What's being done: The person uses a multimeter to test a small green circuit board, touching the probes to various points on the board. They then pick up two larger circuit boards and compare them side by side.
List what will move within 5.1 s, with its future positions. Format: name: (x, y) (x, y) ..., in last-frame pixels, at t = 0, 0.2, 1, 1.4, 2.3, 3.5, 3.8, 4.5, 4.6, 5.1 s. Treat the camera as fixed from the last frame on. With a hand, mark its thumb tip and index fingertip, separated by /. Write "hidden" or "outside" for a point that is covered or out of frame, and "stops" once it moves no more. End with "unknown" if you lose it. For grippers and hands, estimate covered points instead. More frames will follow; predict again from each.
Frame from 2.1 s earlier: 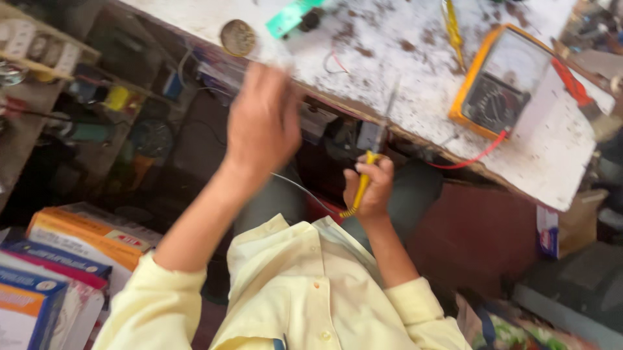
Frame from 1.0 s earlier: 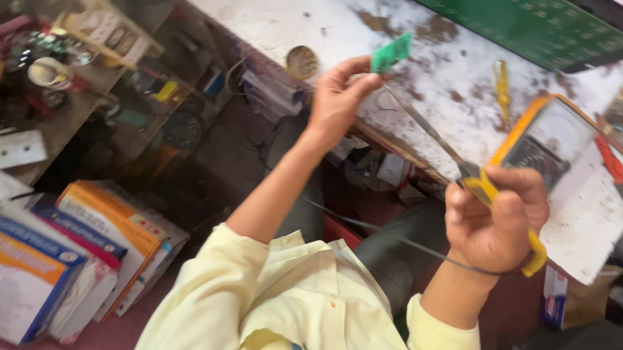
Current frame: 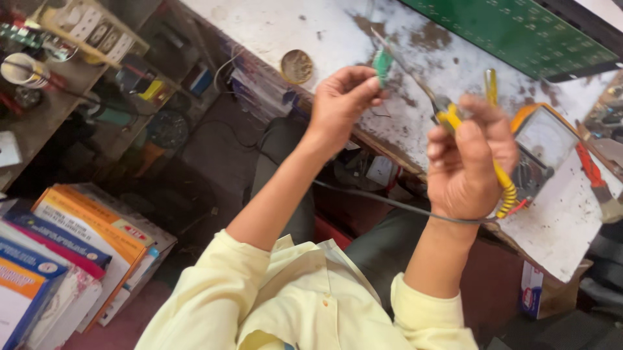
yellow soldering iron: (450, 117) (488, 200) (442, 239) (409, 267) hidden (218, 19) (209, 9) (181, 3) (178, 1) outside
left hand: (375, 81)/(376, 75) (371, 82)/(373, 72) (222, 190)/(221, 188) (291, 198)/(278, 166) (223, 156)/(225, 150) (145, 110)/(148, 108) (142, 87)/(146, 79) (132, 82)/(136, 83) (128, 82)/(134, 83) (126, 79)/(131, 83)
right hand: (469, 131)/(466, 112) (523, 211)/(506, 186) (406, 199)/(406, 165) (337, 205)/(345, 176) (379, 194)/(391, 176) (212, 3)/outside outside (197, 1)/outside (194, 1)/outside (192, 5)/outside

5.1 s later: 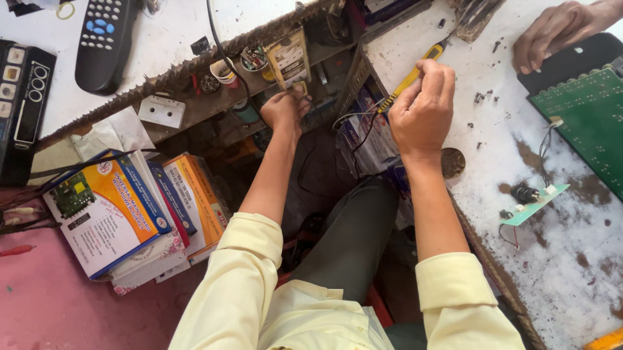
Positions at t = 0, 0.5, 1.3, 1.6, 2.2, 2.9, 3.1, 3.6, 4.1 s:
yellow soldering iron: (417, 71) (408, 74) (437, 59) (443, 57) (443, 51) (444, 49) (447, 47) (443, 55) (433, 74)
dark brown circuit board with yellow sticker: hidden hidden hidden hidden hidden hidden hidden (392, 7) (348, 111)
left hand: (298, 86)/(297, 90) (296, 82)/(295, 86) (330, 77)/(317, 91) (335, 10)/(341, 9) outside outside outside (340, 13)/(346, 13) (322, 141)/(334, 110)
right hand: (421, 81)/(421, 63) (416, 79)/(415, 63) (408, 88)/(412, 68) (407, 89)/(413, 66) (410, 82)/(415, 60) (411, 80)/(416, 59) (413, 80)/(417, 60) (419, 75)/(428, 59) (399, 142)/(421, 119)

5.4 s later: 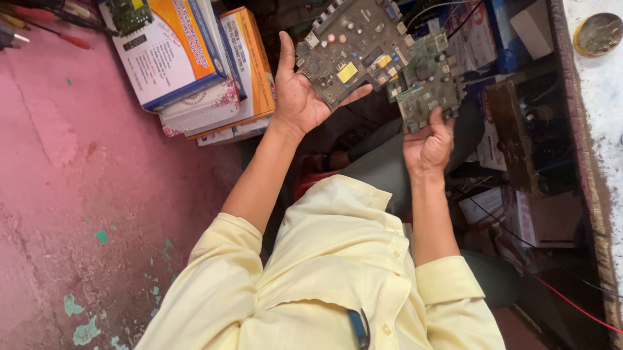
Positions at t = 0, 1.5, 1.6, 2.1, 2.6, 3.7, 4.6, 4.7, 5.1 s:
dark brown circuit board with yellow sticker: (349, 49) (342, 52) (345, 50) (345, 51) (352, 51) (367, 76) (366, 71) (370, 69) (377, 70)
dusty green circuit board: (425, 82) (452, 83) (454, 82) (453, 78) (454, 79) (432, 88) (434, 91) (446, 97) (466, 108)
left hand: (276, 37)/(340, 33) (272, 47)/(330, 40) (275, 45)/(332, 38) (277, 45)/(334, 39) (287, 44)/(341, 40) (320, 55)/(377, 60) (318, 54)/(374, 59) (317, 53)/(374, 58) (315, 53)/(370, 56)
right hand: (439, 107)/(448, 90) (484, 124)/(480, 101) (485, 123)/(482, 101) (483, 120)/(479, 99) (484, 121)/(483, 100) (453, 129)/(451, 100) (448, 137)/(452, 107) (458, 139)/(461, 110) (470, 150)/(470, 125)

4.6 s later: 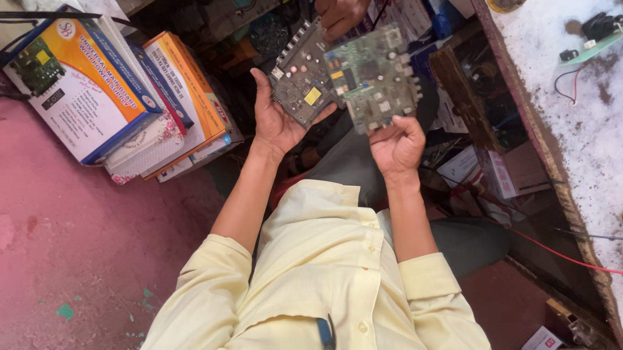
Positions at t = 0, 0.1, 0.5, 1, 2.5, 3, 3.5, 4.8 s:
dark brown circuit board with yellow sticker: (304, 76) (307, 73) (314, 72) (314, 75) (302, 84) (294, 85) (298, 80) (282, 104)
dusty green circuit board: (375, 80) (388, 82) (409, 88) (412, 90) (364, 84) (353, 83) (354, 78) (331, 104)
left hand: (251, 70)/(309, 62) (249, 70)/(308, 61) (247, 69)/(304, 60) (245, 73)/(302, 64) (257, 76)/(314, 72) (291, 80)/(313, 75) (286, 76)/(314, 73) (301, 107)/(314, 101)
right hand: (399, 120)/(396, 91) (408, 120)/(405, 91) (423, 127)/(418, 103) (425, 128)/(421, 102) (398, 124)/(401, 88) (391, 131)/(390, 87) (396, 114)/(388, 83) (374, 88)/(386, 70)

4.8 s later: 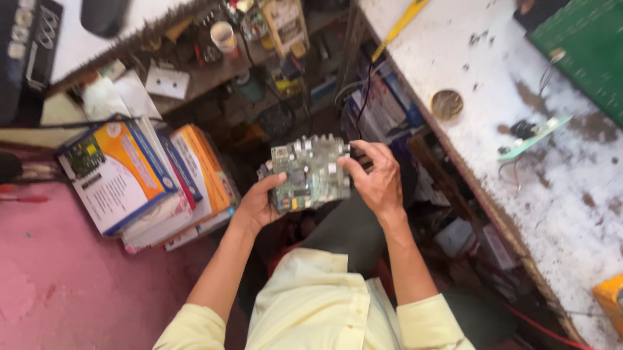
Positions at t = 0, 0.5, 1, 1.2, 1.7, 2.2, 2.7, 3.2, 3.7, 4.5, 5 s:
dark brown circuit board with yellow sticker: (266, 175) (304, 144) hidden hidden hidden (333, 158) (330, 160) (330, 160) (334, 157) (331, 153) (328, 155)
dusty green circuit board: (310, 175) (334, 167) (332, 176) (335, 179) (336, 183) (325, 189) (322, 191) (325, 192) (326, 189) (328, 186) (322, 187)
green circuit board with yellow label: hidden hidden hidden hidden hidden outside outside outside outside outside (363, 37)
left hand: (282, 178)/(296, 171) (332, 54)/(320, 40) outside outside outside outside (328, 18)/(333, 20) (336, 2)/(339, 3) outside outside outside
right hand: (345, 163)/(357, 147) (355, 164)/(352, 155) (347, 173)/(346, 164) (346, 173)/(344, 165) (343, 175)/(342, 167) (342, 184)/(341, 172) (343, 185)/(341, 172) (342, 185)/(341, 173) (344, 183)/(341, 174) (342, 179)/(339, 171) (341, 181)/(341, 168)

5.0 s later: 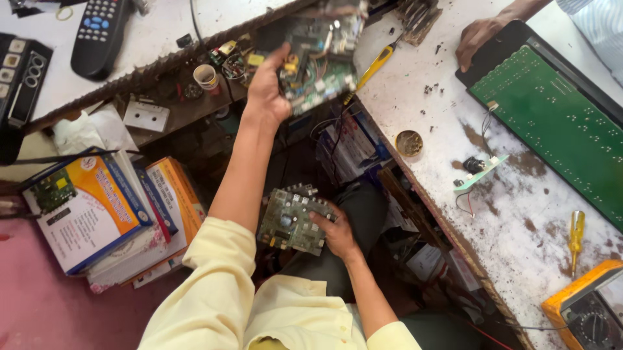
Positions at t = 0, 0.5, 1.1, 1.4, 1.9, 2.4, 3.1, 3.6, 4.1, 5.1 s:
dusty green circuit board: (295, 221) (323, 217) (335, 187) (330, 185) (329, 185) (332, 192) (328, 191) (327, 189) hidden hidden
large circuit board with blue block and black heatsink: (321, 44) (280, 152) (269, 197) (271, 199) (268, 199) (269, 204) (273, 198) (270, 200) (281, 182) (310, 168)
green circuit board with yellow label: (321, 89) (269, 213) (248, 246) (246, 245) (245, 241) (244, 242) (246, 238) (248, 238) (251, 226) (210, 187)
left hand: (286, 46)/(296, 49) (251, 174)/(258, 164) (243, 211)/(246, 199) (246, 214)/(251, 195) (239, 222)/(245, 201) (232, 225)/(241, 199) (230, 202)/(239, 195) (230, 208)/(241, 197) (253, 213)/(261, 189) (197, 203)/(175, 159)
right hand: (313, 215)/(313, 202) (329, 202)/(328, 191) (330, 196)/(329, 185) (329, 195)/(329, 184) (330, 193)/(328, 182) (329, 196)/(325, 186) (324, 193)/(324, 181) (326, 192)/(321, 183) (327, 193)/(323, 188) (343, 189)/(333, 175)

